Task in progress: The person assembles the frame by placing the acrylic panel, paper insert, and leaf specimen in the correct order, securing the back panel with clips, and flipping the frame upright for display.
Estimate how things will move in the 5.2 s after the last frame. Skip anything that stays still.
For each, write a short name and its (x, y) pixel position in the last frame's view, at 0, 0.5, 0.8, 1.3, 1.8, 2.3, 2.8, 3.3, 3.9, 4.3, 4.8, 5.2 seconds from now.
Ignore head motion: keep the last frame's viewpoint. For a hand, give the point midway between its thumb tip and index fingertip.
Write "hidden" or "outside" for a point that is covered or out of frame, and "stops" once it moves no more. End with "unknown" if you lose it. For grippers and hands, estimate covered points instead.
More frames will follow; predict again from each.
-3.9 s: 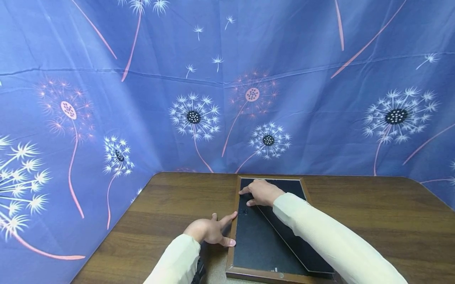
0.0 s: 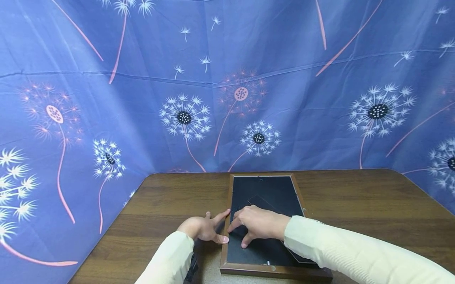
wooden picture frame with leaf specimen: (269, 221) (269, 220) (269, 220) (268, 220) (268, 220) (268, 220) (268, 220) (269, 220) (277, 221) stops
left hand: (233, 227) (233, 228) (232, 227) (232, 227) (232, 227) (232, 228) (232, 228) (232, 229) (242, 227) stops
right hand: (239, 243) (238, 244) (238, 244) (238, 245) (259, 215) (296, 198) (300, 204) (301, 205) unknown

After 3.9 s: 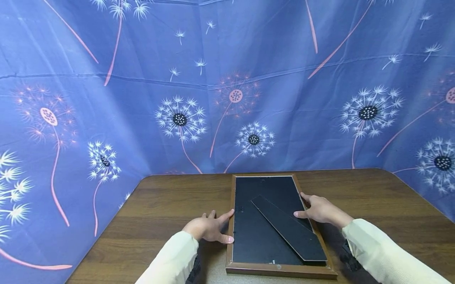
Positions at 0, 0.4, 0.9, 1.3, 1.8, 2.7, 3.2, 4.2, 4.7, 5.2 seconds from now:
wooden picture frame with leaf specimen: (272, 220) (276, 220) (275, 221) (275, 221) (276, 221) (275, 222) (273, 215) (273, 195) (274, 183) (272, 175)
left hand: (237, 227) (241, 228) (240, 229) (241, 228) (239, 214) (244, 219) (242, 212) (240, 190) (239, 180) (237, 174)

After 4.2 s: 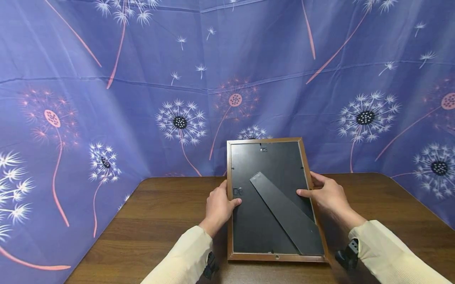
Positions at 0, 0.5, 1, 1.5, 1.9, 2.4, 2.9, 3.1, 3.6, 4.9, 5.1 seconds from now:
wooden picture frame with leaf specimen: (272, 198) (272, 185) (270, 178) (270, 173) (271, 171) (271, 172) (271, 172) (272, 172) (275, 170) (279, 169) (278, 168)
left hand: (239, 192) (238, 183) (236, 177) (234, 173) (234, 173) (231, 156) (237, 132) (238, 133) (239, 138) (241, 144) (241, 143)
right hand: (310, 182) (311, 172) (313, 167) (315, 163) (317, 163) (317, 165) (315, 167) (314, 168) (316, 170) (309, 199) (302, 206)

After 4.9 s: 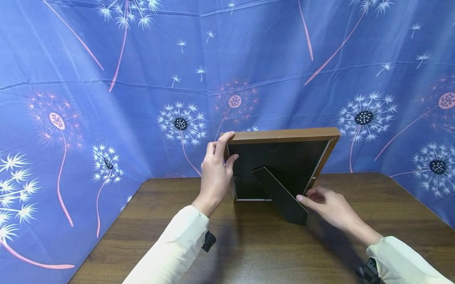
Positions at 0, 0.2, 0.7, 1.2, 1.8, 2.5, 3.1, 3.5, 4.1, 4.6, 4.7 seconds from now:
left hand: (240, 144) (240, 144) (239, 143) (243, 148) (245, 154) (247, 155) (237, 148) (237, 150) (241, 152) (251, 158) (249, 160)
right hand: (308, 198) (301, 205) (296, 219) (296, 230) (296, 237) (306, 211) (350, 159) (346, 149) (344, 148) (346, 144) (348, 142)

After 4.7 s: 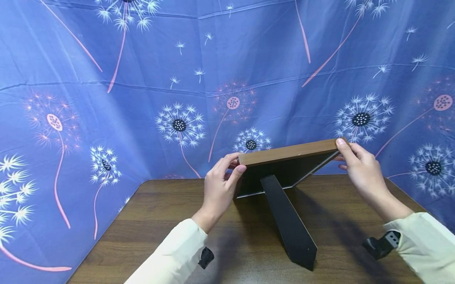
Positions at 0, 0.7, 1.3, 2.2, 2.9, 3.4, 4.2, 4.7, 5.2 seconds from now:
wooden picture frame with leaf specimen: (282, 169) (282, 169) (282, 172) (285, 175) (286, 176) (284, 178) (282, 178) (278, 181) (275, 185)
left hand: (247, 160) (245, 168) (259, 179) (266, 191) (262, 199) (270, 205) (265, 211) (275, 217) (280, 220)
right hand: (345, 143) (334, 146) (337, 141) (332, 141) (325, 149) (327, 145) (305, 166) (315, 160) (318, 157)

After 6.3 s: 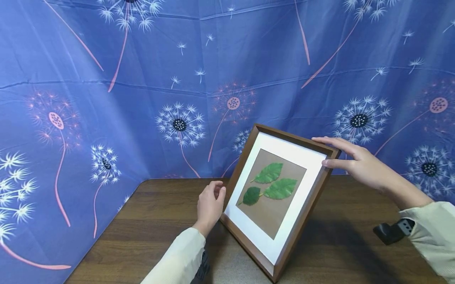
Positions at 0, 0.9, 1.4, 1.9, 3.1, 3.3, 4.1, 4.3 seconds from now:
wooden picture frame with leaf specimen: (272, 192) (273, 192) (274, 191) (274, 191) (274, 186) (274, 186) (270, 182) (269, 179)
left hand: (227, 187) (231, 192) (232, 198) (233, 194) (235, 200) stops
right hand: (324, 147) (327, 160) (328, 153) (333, 174) (323, 189) (322, 204) (317, 212) (315, 210)

